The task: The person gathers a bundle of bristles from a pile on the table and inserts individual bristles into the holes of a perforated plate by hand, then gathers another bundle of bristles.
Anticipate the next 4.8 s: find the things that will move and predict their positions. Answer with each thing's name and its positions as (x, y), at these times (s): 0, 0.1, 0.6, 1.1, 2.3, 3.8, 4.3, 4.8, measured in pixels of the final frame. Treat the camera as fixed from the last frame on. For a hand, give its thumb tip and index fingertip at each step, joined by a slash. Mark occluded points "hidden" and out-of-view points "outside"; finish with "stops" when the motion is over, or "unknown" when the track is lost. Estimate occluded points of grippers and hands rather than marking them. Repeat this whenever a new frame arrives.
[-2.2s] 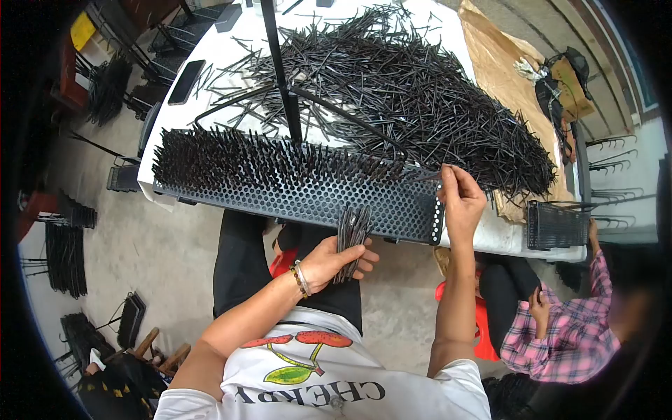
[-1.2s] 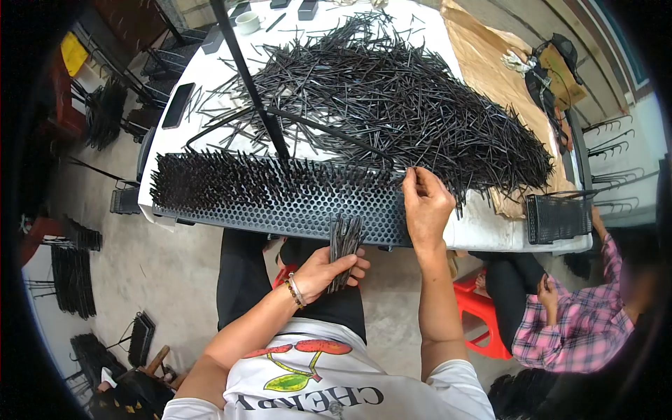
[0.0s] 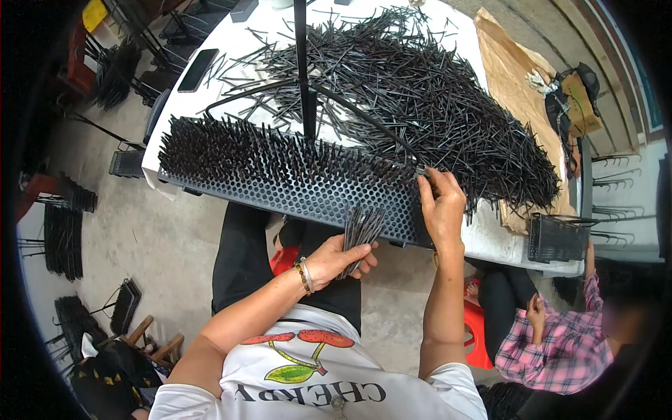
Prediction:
right hand: (425, 179)/(427, 172) (427, 182)/(427, 174) (427, 179)/(430, 168) (428, 183)/(434, 172) (466, 167)/(461, 163) (435, 183)/(438, 175) (438, 181)/(442, 168) (436, 176)/(440, 165)

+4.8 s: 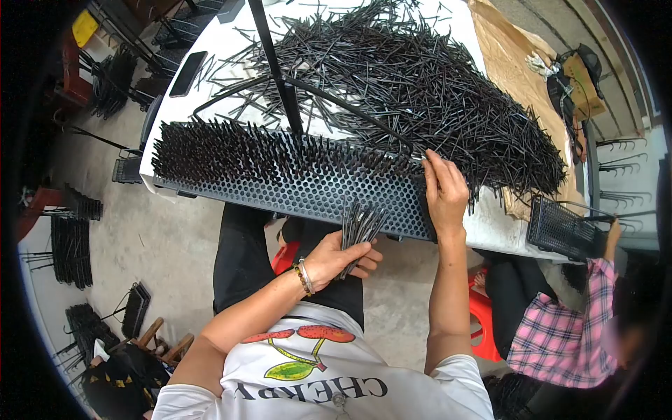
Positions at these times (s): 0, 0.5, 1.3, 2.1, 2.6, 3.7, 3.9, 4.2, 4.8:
single black bristle: hidden hidden (397, 227) (444, 167) hidden hidden hidden hidden hidden
single black bristle: hidden hidden hidden hidden hidden hidden (380, 225) (395, 227) (455, 169)
right hand: (429, 165)/(432, 154) (437, 165)/(438, 157) (420, 206)/(417, 203) (460, 160)/(458, 153) (443, 168)/(445, 160) (444, 174)/(445, 170) (394, 211)/(392, 208) (414, 207)/(410, 207) (476, 163)/(472, 159)

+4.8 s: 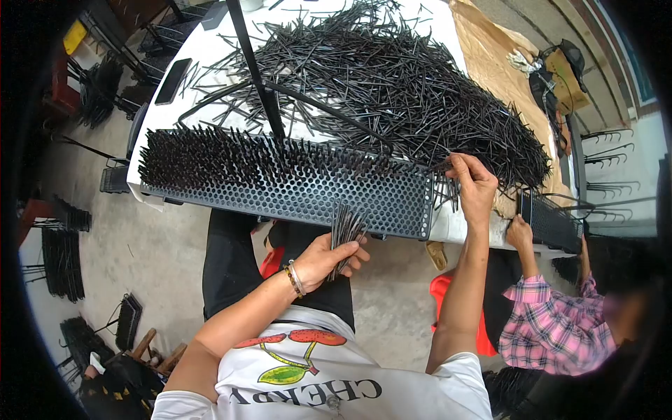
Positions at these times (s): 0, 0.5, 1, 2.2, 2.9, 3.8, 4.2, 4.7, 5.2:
single black bristle: hidden hidden hidden hidden hidden hidden (364, 249) (425, 163) hidden
right hand: (456, 159)/(452, 155) (458, 161)/(453, 158) (439, 168)/(440, 162) (433, 185)/(429, 180) (423, 161)/(425, 157) (384, 210)/(387, 204) (375, 226)/(376, 227) (432, 165)/(443, 153) (429, 162)/(440, 152)

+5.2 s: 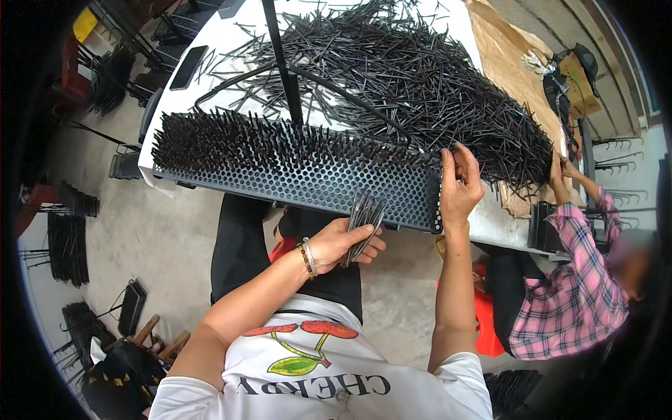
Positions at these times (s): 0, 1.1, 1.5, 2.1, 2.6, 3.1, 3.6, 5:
single black bristle: hidden hidden hidden (381, 219) (453, 166) (446, 167) hidden hidden
left hand: (371, 225)/(379, 234) (364, 231)/(374, 235) (360, 228)/(370, 232) (366, 232)/(375, 233) (366, 234)/(374, 234) (367, 235)/(372, 230) (366, 235)/(373, 233) (373, 239)/(380, 235)
right hand: (447, 155)/(457, 145) (435, 156)/(443, 149) (420, 175)/(422, 169) (395, 198)/(392, 198) (478, 159)/(476, 155) (470, 160)/(468, 156) (442, 163)/(447, 155) (423, 194)/(418, 191)

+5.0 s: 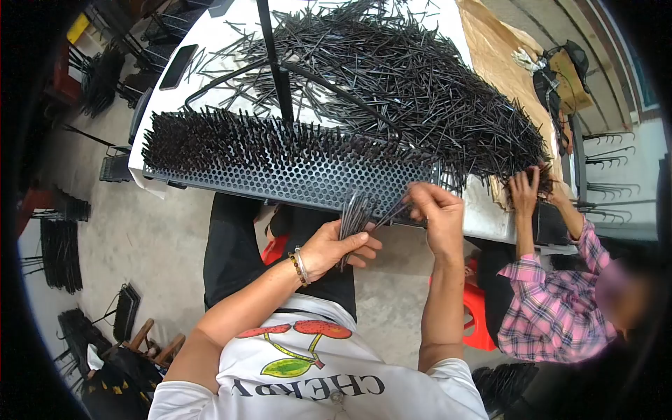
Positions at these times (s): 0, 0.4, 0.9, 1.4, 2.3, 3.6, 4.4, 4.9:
single black bristle: (392, 215) (446, 160) (448, 162) (447, 162) hidden hidden hidden hidden
right hand: (415, 189)/(410, 186) (467, 157)/(465, 152) (467, 156)/(465, 151) (467, 156)/(464, 151) (447, 159)/(449, 154) (428, 152)/(430, 146) (395, 154)/(398, 145) (393, 154)/(396, 149)

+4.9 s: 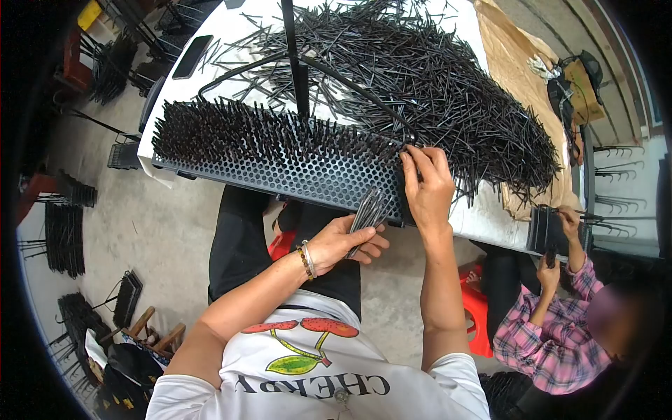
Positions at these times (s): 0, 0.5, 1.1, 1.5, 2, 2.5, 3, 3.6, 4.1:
single black bristle: hidden (410, 190) (426, 149) hidden hidden hidden hidden hidden hidden
right hand: (410, 156)/(413, 150) (434, 171)/(431, 166) (439, 149)/(442, 145) (415, 152)/(419, 147) (396, 191)/(399, 185) (448, 157)/(449, 152) (423, 156)/(428, 150) (387, 209)/(389, 207) (456, 157)/(456, 152)

